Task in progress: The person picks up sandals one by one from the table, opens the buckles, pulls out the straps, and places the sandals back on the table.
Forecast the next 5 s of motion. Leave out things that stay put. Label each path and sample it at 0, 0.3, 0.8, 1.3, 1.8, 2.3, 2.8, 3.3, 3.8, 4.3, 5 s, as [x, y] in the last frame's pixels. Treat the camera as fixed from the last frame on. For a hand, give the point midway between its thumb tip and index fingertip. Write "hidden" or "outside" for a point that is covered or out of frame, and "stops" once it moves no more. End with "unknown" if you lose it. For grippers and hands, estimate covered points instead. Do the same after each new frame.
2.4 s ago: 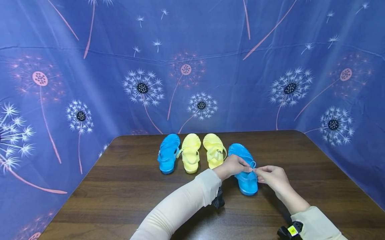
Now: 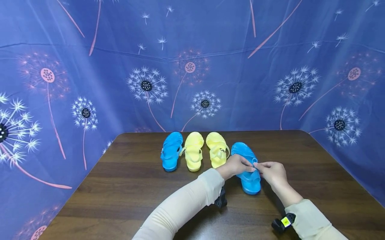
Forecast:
left hand: [258, 170] [258, 170] [259, 171] [257, 168] [254, 165] [255, 167] [253, 167] [251, 167] [250, 168] [250, 170] [256, 168]

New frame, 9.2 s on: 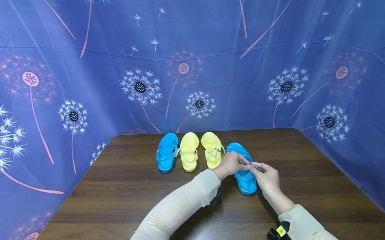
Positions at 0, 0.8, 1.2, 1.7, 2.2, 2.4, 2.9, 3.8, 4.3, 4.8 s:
left hand: [254, 167] [253, 168] [250, 168] [249, 169] [248, 170] [247, 170] [244, 171] [238, 164] [238, 172] [241, 176]
right hand: [255, 166] [258, 166] [259, 166] [260, 166] [261, 166] [261, 166] [261, 166] [262, 173] [260, 177] [258, 177]

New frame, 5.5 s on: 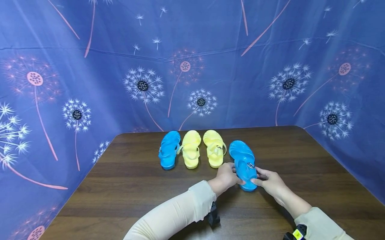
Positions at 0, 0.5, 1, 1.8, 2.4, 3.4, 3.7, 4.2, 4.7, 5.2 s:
blue plastic sandal: [244, 165] [244, 165] [244, 162] [244, 159] [244, 157] [244, 155] [244, 154] stops
left hand: [245, 175] [245, 173] [246, 171] [246, 167] [246, 164] [246, 162] [246, 160] stops
right hand: [258, 174] [258, 173] [257, 170] [258, 166] [258, 165] [258, 162] [258, 160] [257, 159] stops

